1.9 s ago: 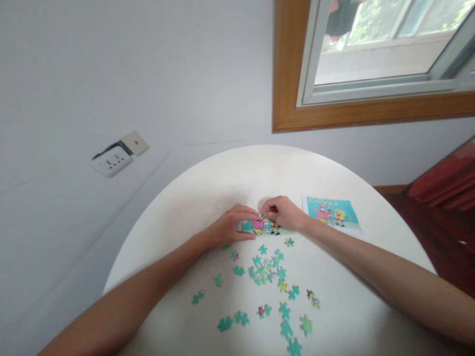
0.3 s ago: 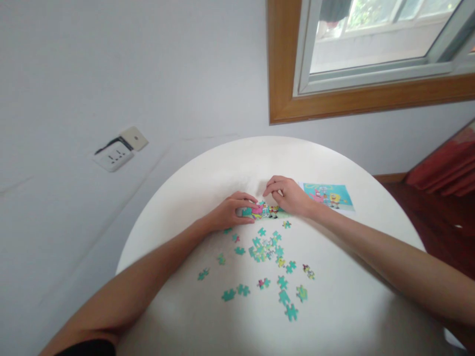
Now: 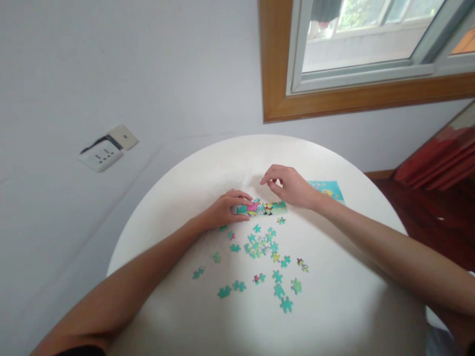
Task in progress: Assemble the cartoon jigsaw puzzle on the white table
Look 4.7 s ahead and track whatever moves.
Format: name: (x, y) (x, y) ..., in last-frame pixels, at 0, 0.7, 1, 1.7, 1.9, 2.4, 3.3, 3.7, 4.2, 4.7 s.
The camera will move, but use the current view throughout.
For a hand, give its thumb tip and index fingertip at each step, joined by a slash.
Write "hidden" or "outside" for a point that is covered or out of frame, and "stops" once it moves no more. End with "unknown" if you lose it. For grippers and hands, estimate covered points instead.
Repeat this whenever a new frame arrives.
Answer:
teal puzzle piece with yellow and dark marks: (281, 221) (281, 221) (281, 221) (281, 221) (281, 221) (281, 221) (281, 221) (281, 221) (280, 223) (277, 196)
left hand: (250, 219)/(255, 207) (251, 219)/(256, 208) (250, 220)/(256, 207) (242, 194)/(245, 193) (243, 195)/(244, 194) (244, 197)/(245, 196) (244, 198)/(246, 197) (244, 198)/(246, 198) (248, 202)/(252, 201) (253, 215)/(262, 208)
right hand: (272, 184)/(261, 188) (290, 210)/(281, 211) (289, 213)/(280, 214) (287, 218)/(279, 221) (288, 217)/(280, 218) (286, 214)/(279, 211) (291, 200)/(282, 195) (286, 217)/(280, 217) (289, 235)/(286, 237) (280, 198)/(277, 200)

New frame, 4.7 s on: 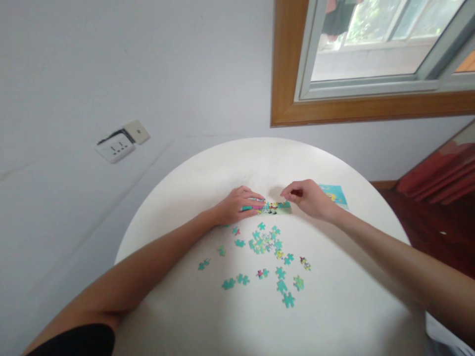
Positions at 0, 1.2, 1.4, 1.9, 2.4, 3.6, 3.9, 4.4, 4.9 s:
teal puzzle piece with yellow and dark marks: (283, 196) (269, 201) stops
yellow and green puzzle piece: (279, 254) (279, 254) (279, 254) (279, 254) (279, 254) (279, 235) (295, 231) stops
right hand: (286, 197)/(282, 200) (270, 199)/(270, 202) (273, 192)/(271, 195) (279, 199)/(268, 205) (280, 196)/(271, 198) (290, 239)/(288, 244) (298, 229)/(298, 232) (308, 260)/(312, 261) (325, 271)/(308, 269)

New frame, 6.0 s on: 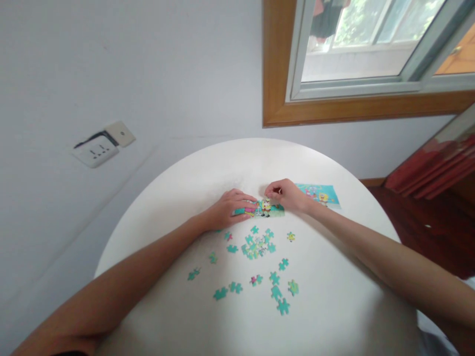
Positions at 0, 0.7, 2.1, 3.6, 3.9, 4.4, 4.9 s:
yellow and green puzzle piece: (291, 236) (291, 236) (291, 238) (269, 201) (271, 195) (268, 202) (267, 202)
right hand: (270, 196)/(269, 200) (269, 199)/(265, 203) (297, 241)/(293, 240) (272, 200)/(270, 204) (275, 192)/(272, 195) (283, 200)/(266, 205) (283, 201)/(265, 205)

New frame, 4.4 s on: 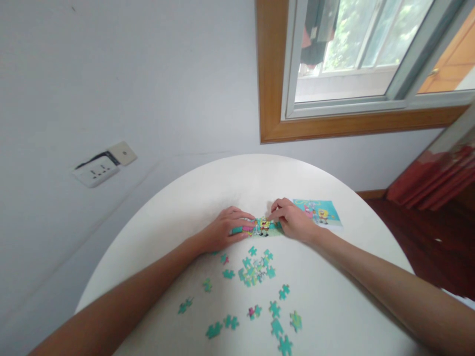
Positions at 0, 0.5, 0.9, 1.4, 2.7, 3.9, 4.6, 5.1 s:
teal puzzle piece: (284, 292) (284, 292) (284, 292) (284, 292) (274, 217) (276, 221) stops
left hand: (248, 235)/(256, 230) (249, 236)/(256, 230) (249, 235)/(258, 228) (248, 229)/(257, 223) (250, 231)/(258, 227) (250, 230)/(258, 227) (243, 232)/(246, 215) (236, 239)/(239, 222)
right hand: (282, 217)/(265, 223) (283, 219)/(264, 224) (282, 219)/(266, 223) (277, 256)/(274, 264) (275, 214)/(275, 217) (280, 209)/(277, 211) (290, 208)/(282, 209) (286, 227)/(283, 222)

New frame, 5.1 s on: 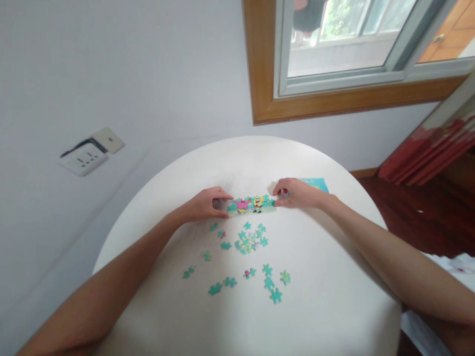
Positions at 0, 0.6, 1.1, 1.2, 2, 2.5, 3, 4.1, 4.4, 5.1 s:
teal puzzle piece: (230, 282) (230, 282) (230, 282) (230, 282) (230, 282) (231, 285) (236, 200) (233, 191) (232, 191) (235, 196)
left hand: (231, 217)/(233, 201) (233, 219)/(236, 203) (230, 219)/(229, 211) (229, 223)/(227, 217) (229, 281)/(229, 274) (233, 276)/(233, 285) (236, 206)/(238, 207) (234, 192)/(233, 192) (232, 190)/(233, 190) (236, 196)/(238, 194)
right hand: (278, 204)/(275, 199) (278, 211)/(275, 202) (275, 197)/(277, 197) (275, 197)/(277, 198) (259, 212)/(259, 216) (263, 206)/(263, 211) (266, 201)/(265, 206) (268, 200)/(267, 205) (267, 200)/(266, 205) (264, 204)/(265, 208)

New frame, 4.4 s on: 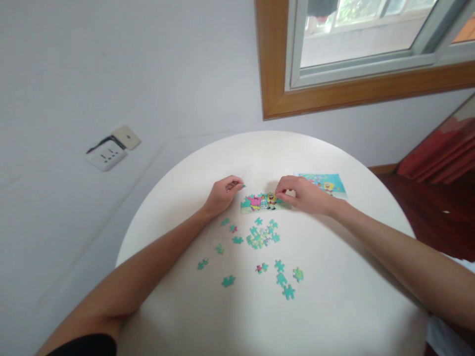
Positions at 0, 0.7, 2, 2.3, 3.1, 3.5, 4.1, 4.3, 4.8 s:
teal puzzle piece: (243, 186) (246, 191) (246, 194) (246, 195) (246, 195) (246, 197) (246, 197) (246, 197) hidden
pink and teal puzzle piece: (261, 268) (261, 268) (261, 268) (261, 268) (261, 268) (261, 268) (262, 276) (262, 276) (261, 202)
left hand: (242, 185)/(244, 185) (247, 191)/(248, 189) (235, 193)/(247, 192) (235, 193)/(248, 195) (238, 193)/(249, 197) (237, 193)/(248, 196) (240, 193)/(249, 196) (241, 194)/(250, 197) (242, 196)/(252, 198)
right hand: (278, 195)/(278, 200) (276, 199)/(277, 204) (278, 197)/(277, 202) (281, 189)/(279, 193) (283, 186)/(280, 190) (260, 252)/(260, 252) (268, 275)/(265, 279) (268, 273)/(265, 279) (266, 208)/(264, 212)

